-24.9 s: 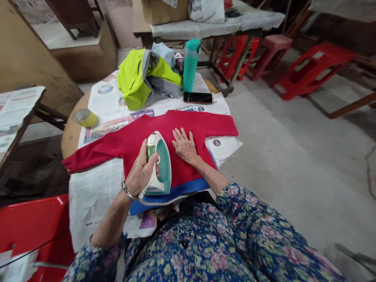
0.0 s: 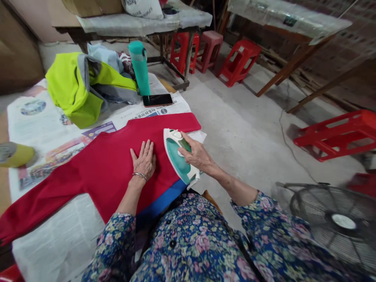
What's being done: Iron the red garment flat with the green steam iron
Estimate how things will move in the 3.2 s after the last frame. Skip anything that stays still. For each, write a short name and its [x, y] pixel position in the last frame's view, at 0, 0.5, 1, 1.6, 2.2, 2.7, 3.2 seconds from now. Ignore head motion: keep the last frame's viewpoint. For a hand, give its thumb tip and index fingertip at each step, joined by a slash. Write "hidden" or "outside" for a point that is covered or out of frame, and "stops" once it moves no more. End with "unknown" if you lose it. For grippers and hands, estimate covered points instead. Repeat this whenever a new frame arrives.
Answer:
green and white steam iron: [181, 156] [166, 138] [168, 131] [188, 127] [202, 124] [176, 144] [203, 158]
right hand: [177, 149]/[174, 132] [158, 135]/[150, 123] [157, 123]/[155, 120] [179, 120]/[176, 114] [196, 115]/[195, 112] [173, 139]/[166, 125] [200, 155]/[193, 138]

